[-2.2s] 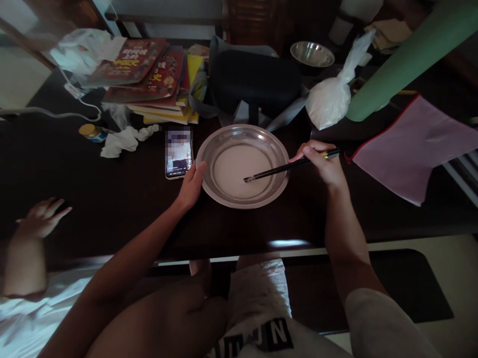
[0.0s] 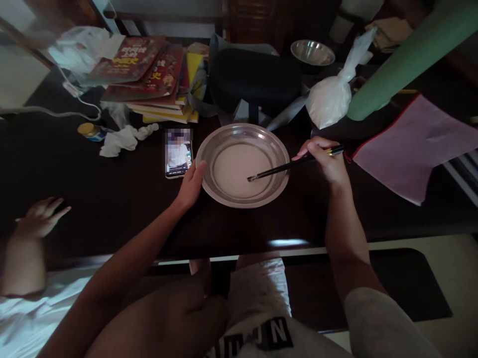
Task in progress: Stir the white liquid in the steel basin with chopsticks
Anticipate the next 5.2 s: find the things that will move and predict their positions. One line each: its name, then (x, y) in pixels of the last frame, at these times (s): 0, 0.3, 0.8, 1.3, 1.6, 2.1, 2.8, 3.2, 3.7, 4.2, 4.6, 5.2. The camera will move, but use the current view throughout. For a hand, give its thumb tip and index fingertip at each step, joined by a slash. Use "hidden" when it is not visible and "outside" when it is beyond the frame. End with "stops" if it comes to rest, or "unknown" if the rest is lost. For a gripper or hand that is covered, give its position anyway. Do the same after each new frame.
pair of black chopsticks: (296, 163) (295, 158) (293, 165) (281, 166) (293, 165) (278, 165) (287, 167) (287, 166) (279, 163) (291, 160) (293, 159) (281, 166)
right hand: (304, 144)/(296, 156) (302, 144)/(295, 154) (302, 146)/(294, 158) (293, 153)/(287, 161) (300, 147)/(293, 158) (291, 153)/(285, 161) (296, 150)/(290, 161) (296, 150)/(290, 160) (291, 153)/(285, 160) (299, 146)/(293, 155) (301, 145)/(294, 155) (293, 153)/(287, 161)

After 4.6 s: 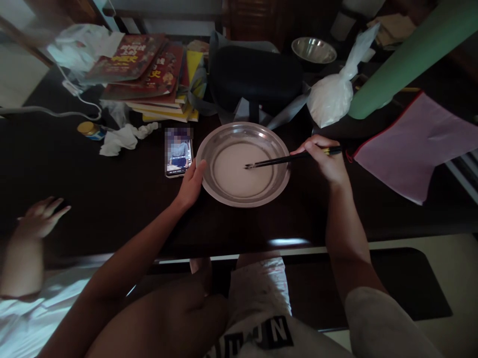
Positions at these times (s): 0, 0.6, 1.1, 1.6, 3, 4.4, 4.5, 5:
pair of black chopsticks: (294, 158) (282, 165) (286, 158) (294, 162) (294, 159) (289, 155) (293, 160) (281, 162)
right hand: (301, 144)/(295, 154) (294, 152)/(288, 160) (296, 148)/(290, 155) (300, 145)/(294, 156) (301, 144)/(295, 153) (298, 146)/(292, 154) (300, 144)/(293, 155) (294, 150)/(287, 157)

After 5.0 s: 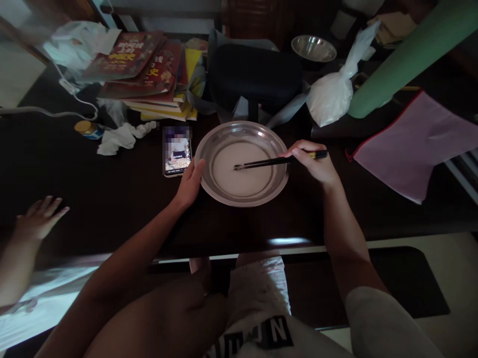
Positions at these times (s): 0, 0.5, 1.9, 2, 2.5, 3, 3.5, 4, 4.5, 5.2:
pair of black chopsticks: (281, 161) (292, 156) (282, 159) (291, 157) (287, 164) (282, 159) (293, 160) (280, 161) (291, 157) (288, 157)

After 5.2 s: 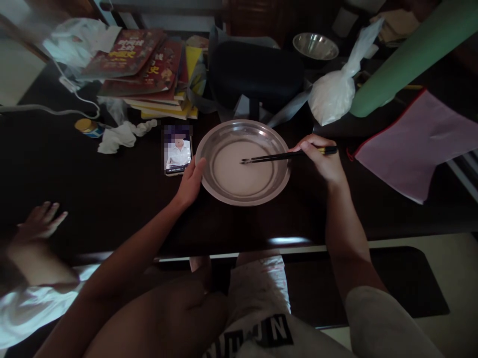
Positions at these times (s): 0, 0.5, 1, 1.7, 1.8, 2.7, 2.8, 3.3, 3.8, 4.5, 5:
pair of black chopsticks: (289, 155) (293, 160) (283, 158) (282, 160) (290, 155) (286, 163) (285, 158) (295, 160) (282, 161) (282, 160) (293, 158)

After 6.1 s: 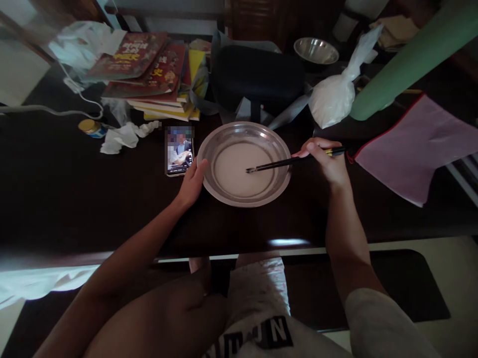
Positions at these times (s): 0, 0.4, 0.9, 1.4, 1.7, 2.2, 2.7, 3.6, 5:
pair of black chopsticks: (296, 160) (296, 161) (284, 161) (296, 158) (290, 159) (295, 163) (285, 161) (296, 163) (297, 161)

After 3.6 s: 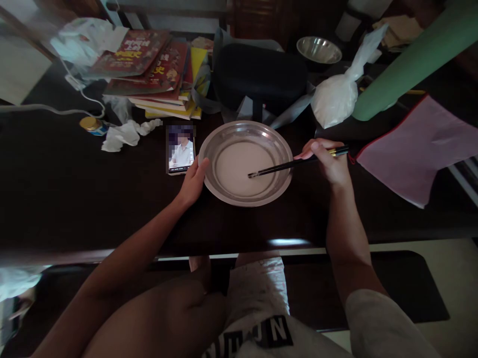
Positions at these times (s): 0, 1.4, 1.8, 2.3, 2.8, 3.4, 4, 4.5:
pair of black chopsticks: (298, 162) (299, 160) (296, 161) (284, 162) (298, 160) (286, 161) (292, 163) (288, 158)
right hand: (308, 143)/(300, 157) (307, 143)/(300, 156) (306, 145)/(299, 158) (298, 151)/(292, 160) (307, 144)/(300, 157) (300, 150)/(293, 158) stops

